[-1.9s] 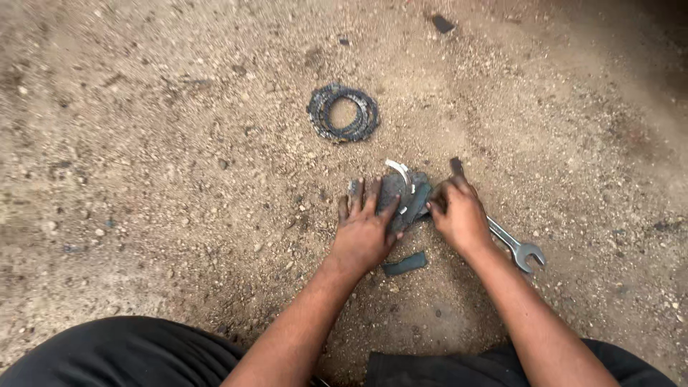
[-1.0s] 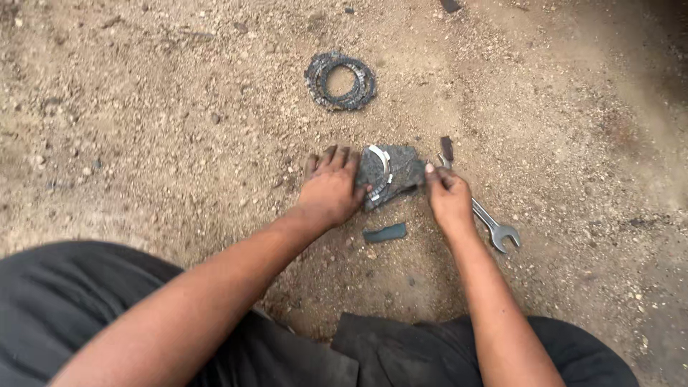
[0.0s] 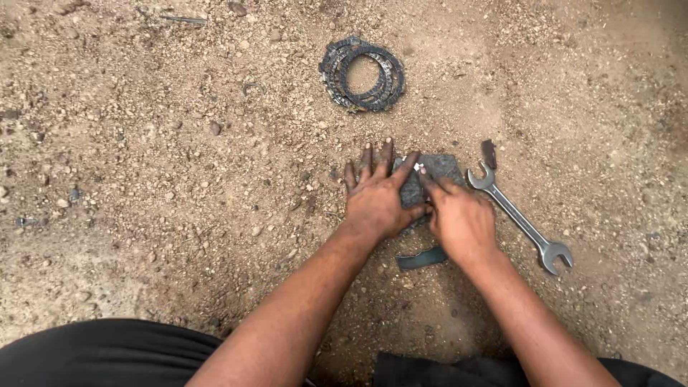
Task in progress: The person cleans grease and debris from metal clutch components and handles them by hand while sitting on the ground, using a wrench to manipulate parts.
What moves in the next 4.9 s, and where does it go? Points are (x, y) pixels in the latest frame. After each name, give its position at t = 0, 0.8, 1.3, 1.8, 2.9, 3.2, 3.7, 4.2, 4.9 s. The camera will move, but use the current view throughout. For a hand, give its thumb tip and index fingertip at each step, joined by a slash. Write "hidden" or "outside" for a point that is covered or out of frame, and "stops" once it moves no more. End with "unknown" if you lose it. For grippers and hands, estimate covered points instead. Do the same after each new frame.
right hand: (441, 212)/(427, 177) (446, 211)/(424, 179) (446, 207)/(428, 170) (438, 214)/(426, 172) (447, 219)/(431, 185) (449, 224)/(429, 183) (439, 216)/(424, 177) (444, 209)/(428, 173) (443, 206)/(426, 172)

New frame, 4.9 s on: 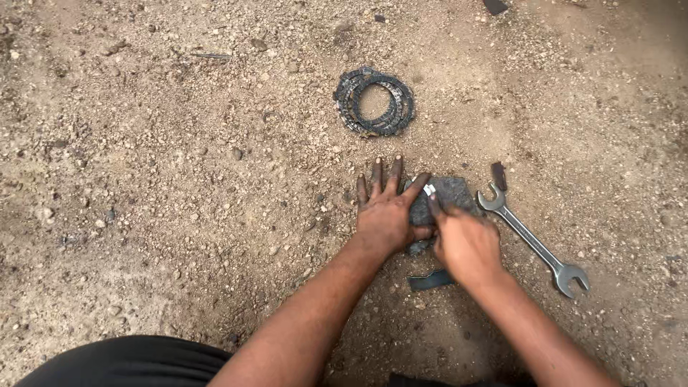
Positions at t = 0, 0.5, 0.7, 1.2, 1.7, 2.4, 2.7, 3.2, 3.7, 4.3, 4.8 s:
small folded sandpaper strip: (434, 203) (437, 210) (443, 207) (470, 196) (468, 193) (463, 191) (436, 197) (436, 187) (445, 222) (437, 214) (446, 202)
left hand: (432, 239)/(426, 171) (438, 240)/(429, 173) (437, 242)/(425, 175) (441, 226)/(431, 152) (464, 195)/(455, 196) (421, 199)/(406, 162) (429, 230)/(424, 171) (432, 236)/(427, 174) (411, 242)/(433, 183) (422, 235)/(437, 190) (422, 239)/(438, 188)
right hand: (452, 230)/(435, 197) (450, 246)/(437, 203) (455, 234)/(444, 207) (477, 207)/(471, 189) (481, 203)/(477, 185) (459, 196)/(458, 181) (438, 213)/(435, 195) (443, 212)/(433, 190) (468, 249)/(438, 217) (455, 242)/(439, 216) (465, 227)/(445, 203)

